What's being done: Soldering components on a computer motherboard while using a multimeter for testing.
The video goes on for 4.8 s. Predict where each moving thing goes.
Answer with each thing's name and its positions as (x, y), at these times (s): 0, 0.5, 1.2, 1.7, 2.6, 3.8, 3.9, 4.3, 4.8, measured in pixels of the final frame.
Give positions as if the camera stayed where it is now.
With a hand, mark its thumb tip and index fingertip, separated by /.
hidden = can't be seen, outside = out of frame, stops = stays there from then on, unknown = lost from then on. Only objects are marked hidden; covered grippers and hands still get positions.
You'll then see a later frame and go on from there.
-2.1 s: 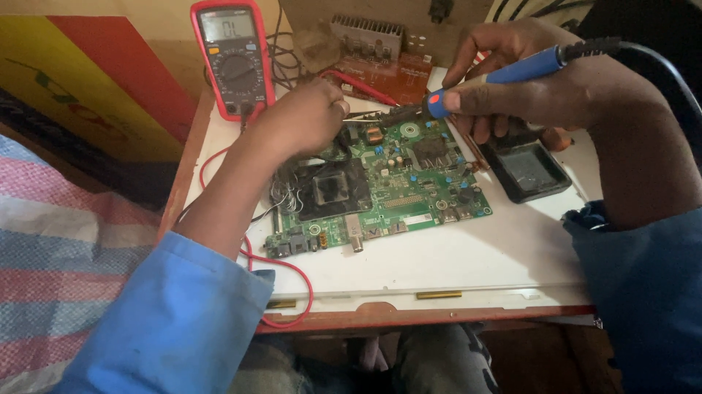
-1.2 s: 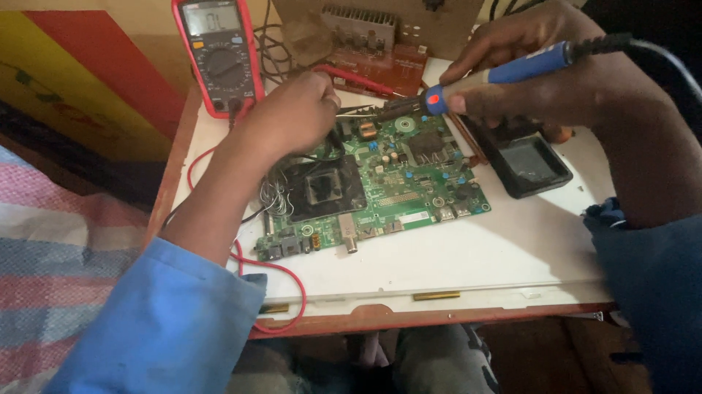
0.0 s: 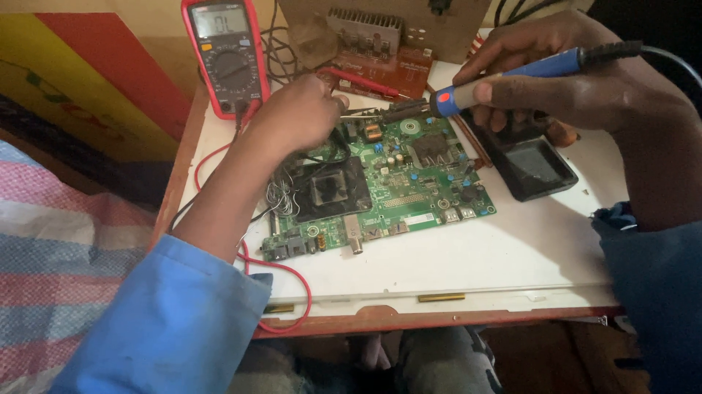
blue soldering iron: (495, 80) (502, 73) (512, 68) (498, 79) (496, 87) stops
left hand: (344, 101)/(316, 113) (340, 101)/(317, 120) (350, 122)/(337, 121) (347, 119)/(334, 121) (354, 111)/(348, 112) (344, 110)/(337, 120) (342, 108)/(339, 116) (334, 109)/(334, 113) (328, 108)/(331, 114)
right hand: (468, 97)/(458, 94) (481, 82)/(468, 78) (488, 74)/(473, 68) (477, 92)/(467, 82) (471, 107)/(461, 99) (469, 105)/(464, 101) (470, 106)/(465, 100) (470, 104)/(464, 97) (468, 106)/(464, 105)

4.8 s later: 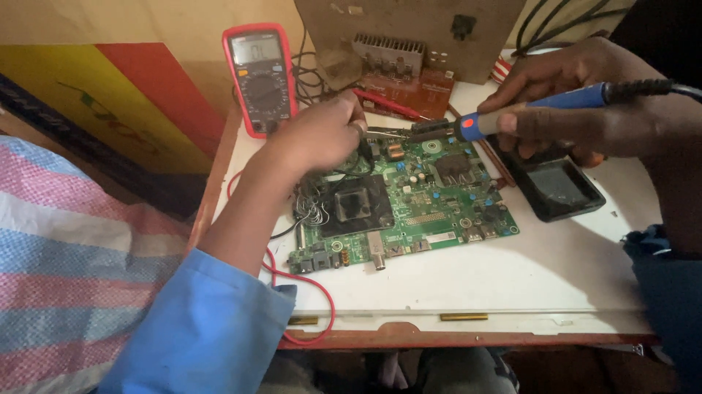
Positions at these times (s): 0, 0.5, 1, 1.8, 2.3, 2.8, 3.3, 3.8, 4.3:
left hand: (355, 128)/(357, 134) (358, 127)/(353, 131) (362, 126)/(354, 130) (364, 122)/(351, 129) (374, 128)/(354, 123) stops
right hand: (493, 128)/(489, 127) (493, 128)/(489, 127) (491, 135)/(480, 123) stops

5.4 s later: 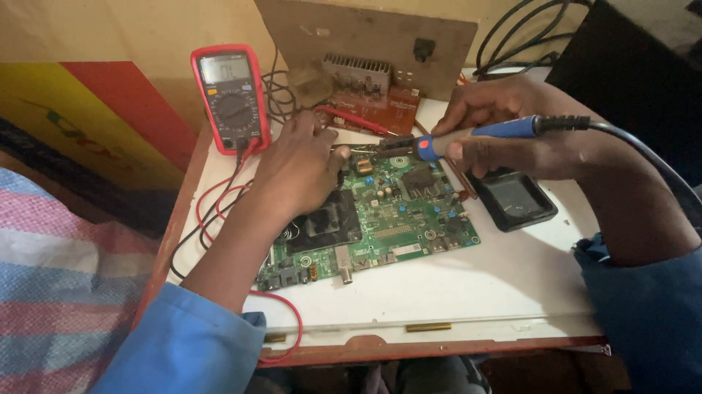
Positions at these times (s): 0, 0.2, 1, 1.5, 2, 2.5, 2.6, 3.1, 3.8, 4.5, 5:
blue soldering iron: (468, 135) (468, 133) (471, 132) (470, 134) (468, 135) (469, 132) (471, 133) (464, 143) (472, 152) stops
right hand: (447, 156)/(444, 151) (444, 154)/(442, 149) (454, 156)/(444, 151) (448, 152)/(442, 148) (450, 153)/(443, 147) (452, 148)/(442, 145) (449, 151)/(441, 145) (442, 153)/(433, 149) (447, 144)/(433, 150) (449, 140)/(442, 159) (448, 139)/(441, 166)

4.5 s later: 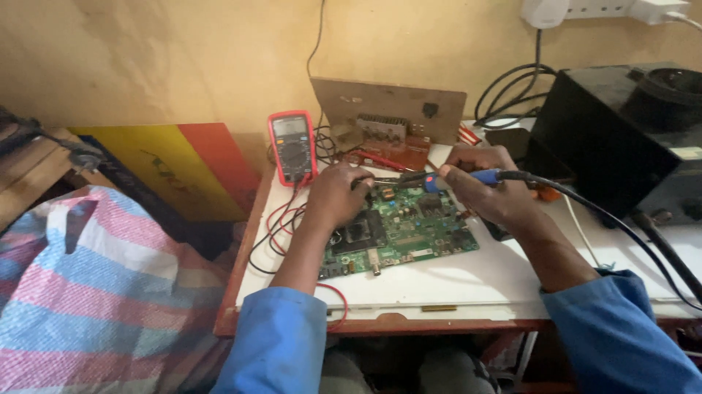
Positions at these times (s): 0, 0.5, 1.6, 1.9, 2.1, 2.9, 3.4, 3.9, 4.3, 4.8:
left hand: (371, 180)/(371, 176) (369, 182)/(369, 179) (365, 175)/(363, 175) (365, 177)/(360, 190) (372, 174)/(365, 168) (365, 171)/(363, 182) (356, 172)/(364, 184) (353, 177)/(369, 179) stops

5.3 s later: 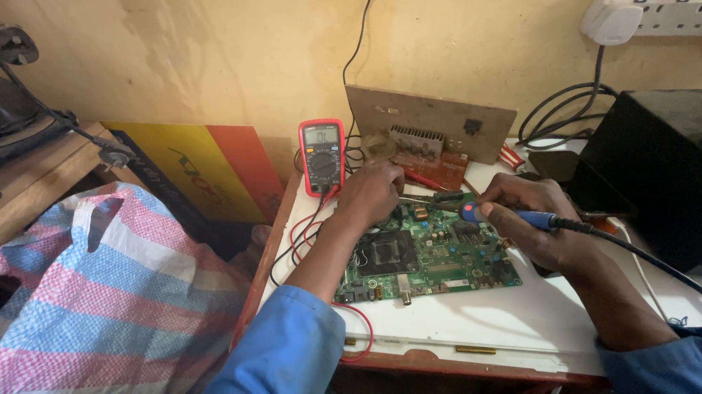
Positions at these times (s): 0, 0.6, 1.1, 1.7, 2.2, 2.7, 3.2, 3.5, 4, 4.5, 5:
left hand: (384, 188)/(397, 196) (388, 190)/(409, 190) (386, 185)/(406, 187) (387, 185)/(405, 188) (384, 188)/(406, 189) (383, 188)/(405, 185) (385, 188)/(405, 187) (385, 187)/(405, 187) (384, 189)/(405, 189) (385, 188)/(405, 187) (407, 195)/(403, 196)

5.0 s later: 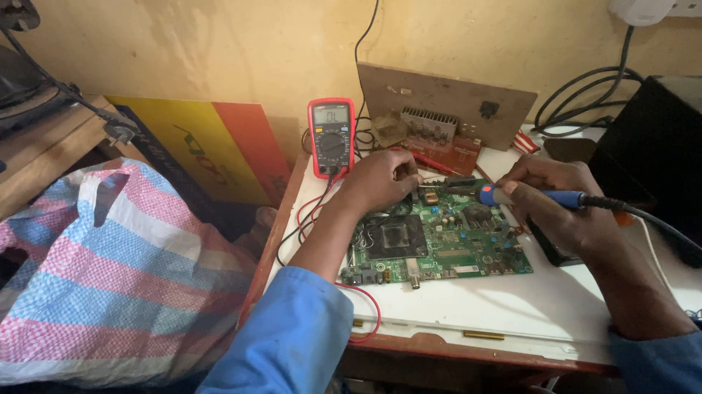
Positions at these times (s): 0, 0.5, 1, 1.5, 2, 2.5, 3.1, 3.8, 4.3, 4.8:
left hand: (418, 178)/(413, 180) (424, 173)/(420, 177) (419, 170)/(413, 178) (415, 165)/(413, 158) (415, 167)/(410, 160) (412, 169)/(407, 168) (416, 185)/(410, 183) (421, 179)/(411, 173) (414, 178)/(406, 180) (414, 177)/(398, 187)

